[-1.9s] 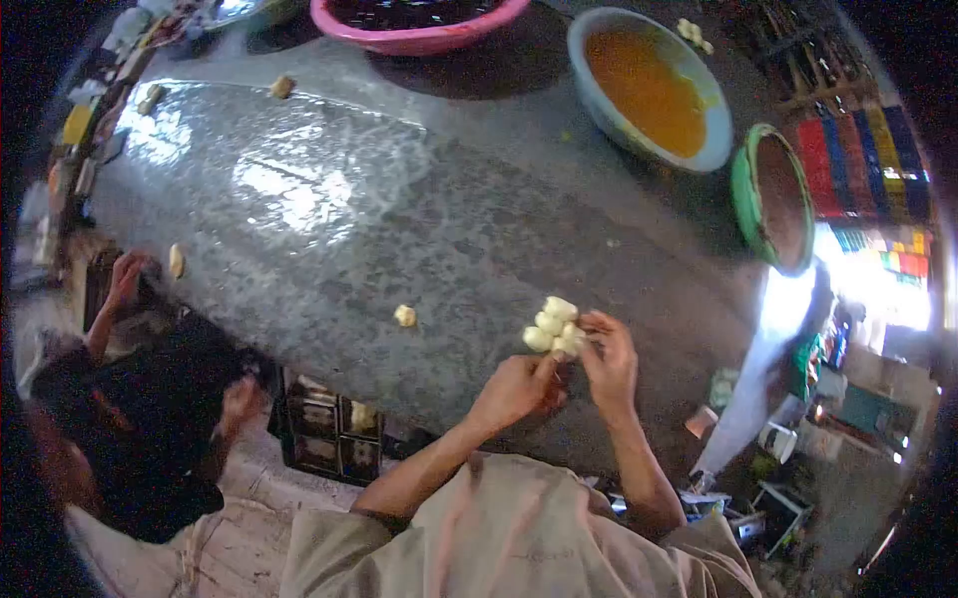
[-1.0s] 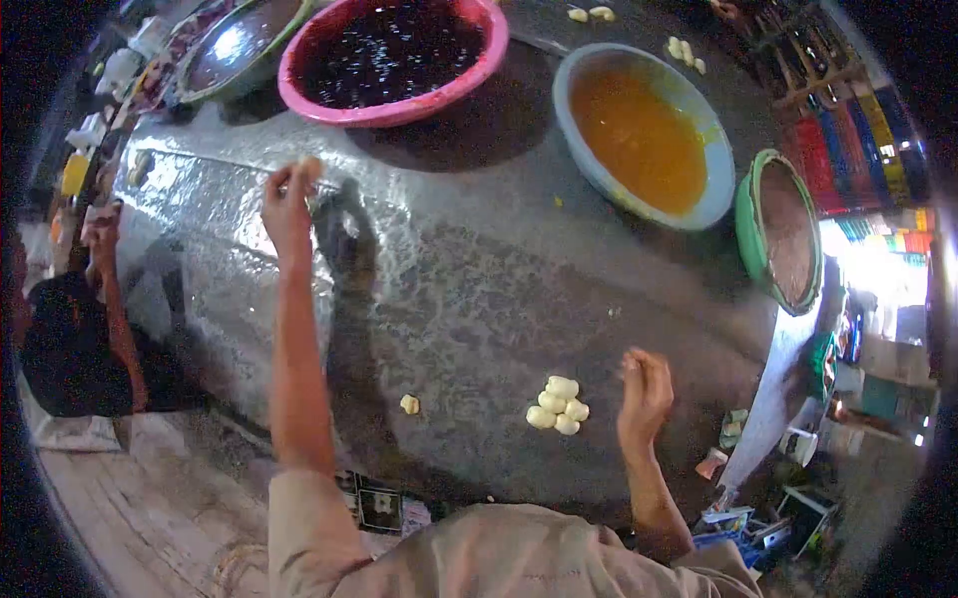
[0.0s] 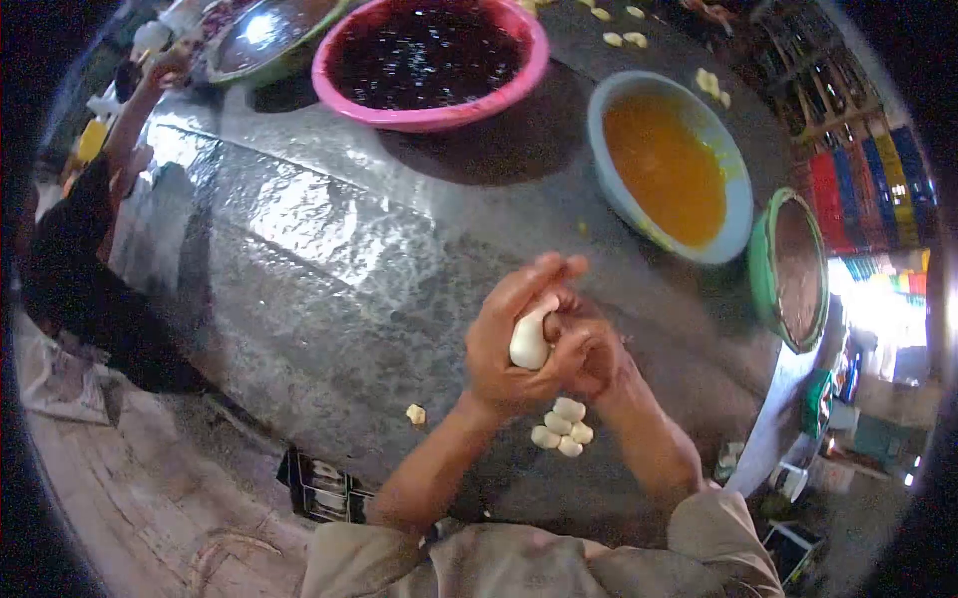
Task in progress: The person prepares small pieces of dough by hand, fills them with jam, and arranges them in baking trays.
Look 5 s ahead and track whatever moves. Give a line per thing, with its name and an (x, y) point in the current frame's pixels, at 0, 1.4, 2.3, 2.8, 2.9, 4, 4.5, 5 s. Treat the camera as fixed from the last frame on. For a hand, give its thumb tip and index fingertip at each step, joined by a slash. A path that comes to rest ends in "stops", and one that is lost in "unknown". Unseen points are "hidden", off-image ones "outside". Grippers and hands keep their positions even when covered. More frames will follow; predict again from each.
cluster of filled dough rolls: (563, 428) (563, 428) (563, 428) (563, 428) (563, 428) (563, 428) (554, 421) (397, 473)
small dough piece: (530, 336) (321, 467) (432, 590) (534, 527) (551, 496) (569, 452) (515, 469) (457, 483)
left hand: (593, 339)/(552, 268) (328, 469)/(346, 450) (421, 574)/(447, 572) (535, 540)/(531, 539) (565, 521)/(549, 515) (467, 475)/(477, 465) (358, 518)/(367, 509) (326, 525)/(333, 517)
right hand: (557, 328)/(526, 292) (357, 489)/(341, 465) outside (543, 527)/(552, 511) (558, 501)/(552, 484) (569, 449)/(587, 424) (536, 443)/(548, 421) (376, 503)/(374, 481)

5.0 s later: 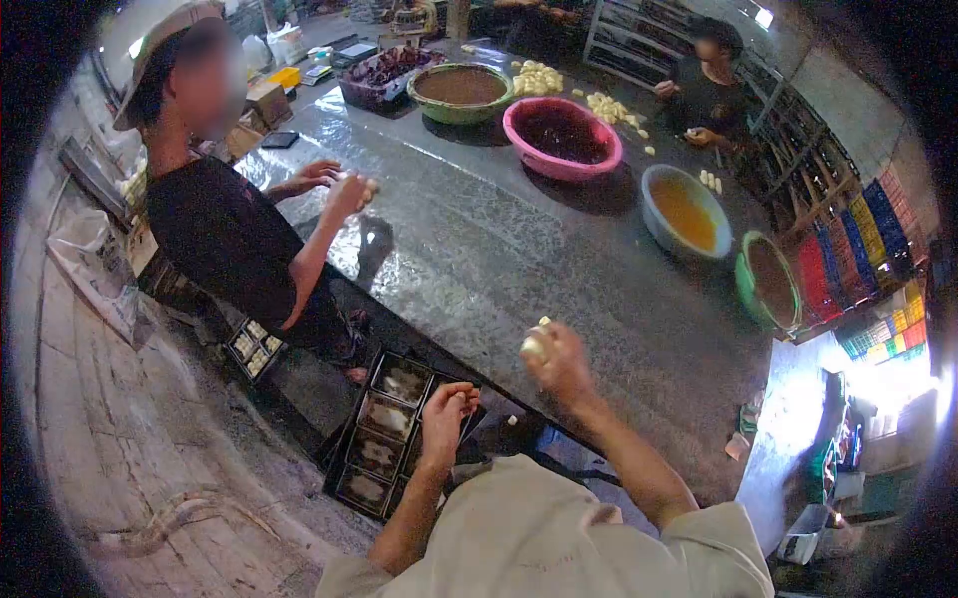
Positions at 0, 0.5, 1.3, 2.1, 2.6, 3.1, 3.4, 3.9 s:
cluster of filled dough rolls: (537, 348) (522, 369) stops
small dough piece: (570, 378) (527, 385) stops
left hand: (461, 393)/(470, 387) (463, 395)/(471, 390) (412, 528)/(414, 532) (419, 510)/(412, 509) (477, 472)/(470, 470) (489, 511)/(485, 506) (489, 524)/(488, 517) (518, 452)/(513, 442)
right hand: (526, 357)/(532, 334) (570, 364)/(589, 336) (567, 381)/(571, 363) (633, 386)/(643, 372) (683, 435)/(689, 422) (671, 430)/(686, 406) (664, 429)/(682, 404) (655, 430)/(661, 405)

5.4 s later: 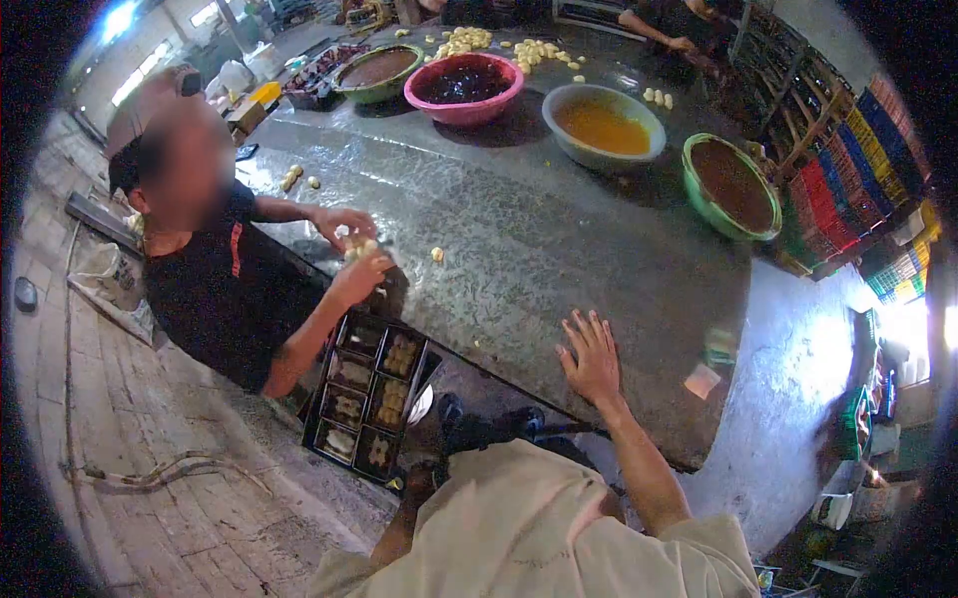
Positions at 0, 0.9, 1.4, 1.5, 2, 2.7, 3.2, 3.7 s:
left hand: (430, 290)/(437, 275) (381, 273)/(387, 246) (419, 413)/(418, 400) (433, 442)/(430, 432) (441, 478)/(438, 467) (437, 469)/(437, 477) stops

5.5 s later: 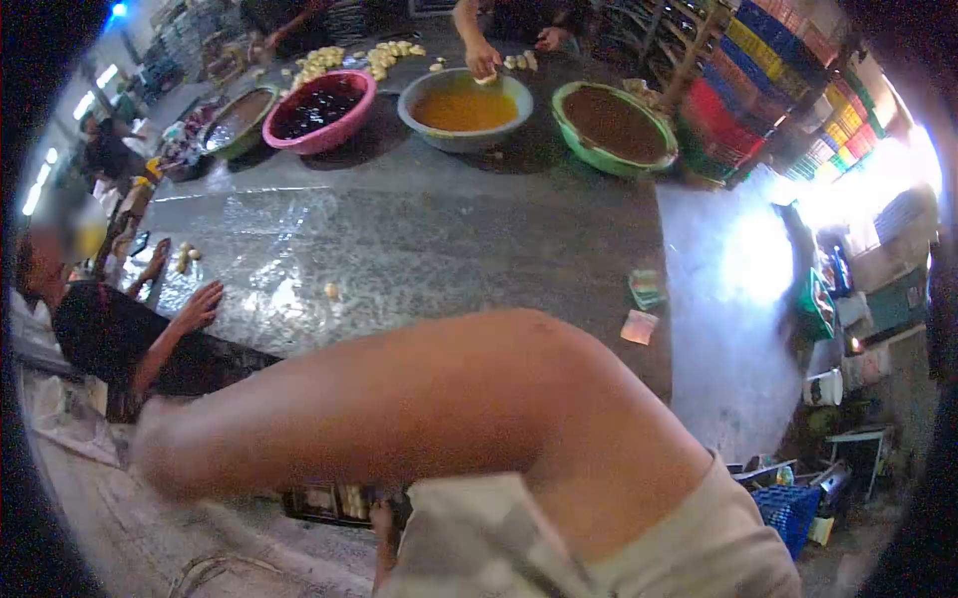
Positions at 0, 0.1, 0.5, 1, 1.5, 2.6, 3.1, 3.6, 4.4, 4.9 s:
small dough piece: hidden hidden hidden hidden hidden hidden (277, 220) (281, 219) (397, 135) (469, 98)
left hand: (386, 473)/(384, 474) (369, 480)/(368, 481) (322, 438)/(320, 428) (376, 337)/(379, 320) (336, 313)/(337, 303) (341, 316)/(338, 305) (305, 265)/(306, 257) (284, 224)/(279, 225) (371, 218)/(363, 197) (397, 232)/(395, 227)
right hand: (255, 543)/(265, 527) (235, 418)/(227, 409) (472, 269)/(479, 243) (500, 312)/(508, 292) (496, 309)/(502, 290) (494, 309)/(498, 293) (497, 305)/(502, 290) (422, 274)/(421, 261) (373, 257)/(371, 247) (469, 107)/(473, 107)

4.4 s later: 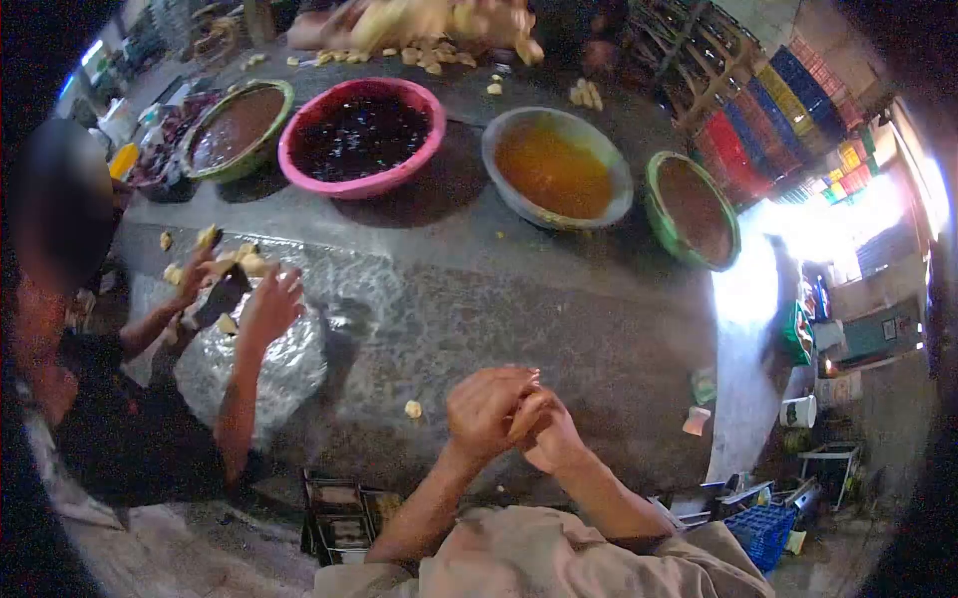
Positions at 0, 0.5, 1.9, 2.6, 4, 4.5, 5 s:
small dough piece: (490, 205) (568, 162) (506, 453) (539, 422) (499, 424) stops
small dough piece: hidden (515, 316) (515, 316) (515, 316) (555, 424) (639, 331) (691, 260)
left hand: (540, 396)/(535, 374) (528, 373)/(513, 355) (515, 470)/(506, 460) (548, 414)/(561, 430) (584, 432)/(589, 406) (705, 373)/(704, 344) (638, 348)/(630, 317)
right hand: (517, 418)/(512, 404) (569, 175)/(570, 173) (521, 466)/(507, 462) (542, 407)/(542, 391) (573, 419)/(555, 415) (658, 361)/(644, 348) (702, 255)/(697, 248)

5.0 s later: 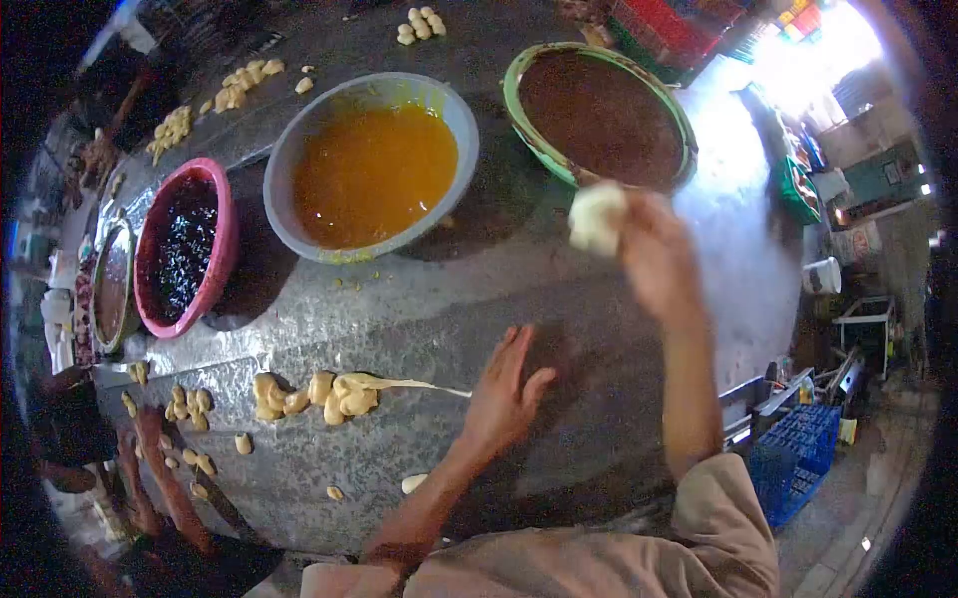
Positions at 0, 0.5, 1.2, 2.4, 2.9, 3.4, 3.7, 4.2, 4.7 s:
small dough piece: (597, 218) (520, 280) (385, 557) (402, 485) (404, 472) (425, 492) stops
sticky dough clump: (356, 395) (356, 395) (356, 395) (356, 395) (356, 395) (320, 449) (300, 481) (356, 491) (356, 487)
small dough piece: hidden hidden hidden hidden hidden hidden hidden (409, 512) outside
left hand: (546, 376)/(526, 332) (391, 423)/(407, 391) (380, 589)/(392, 575) (391, 492)/(388, 472) (342, 520)/(344, 509) (312, 575)/(313, 567) (305, 571)/(295, 555) (276, 519)/(271, 500) (369, 524)/(366, 514)
right hand: (605, 216)/(597, 201) (533, 270)/(514, 261) (379, 555)/(380, 545) (404, 489)/(396, 471) (419, 494)/(390, 464) (341, 429)/(313, 415) (288, 508)/(283, 497) (400, 518)/(397, 497) outside

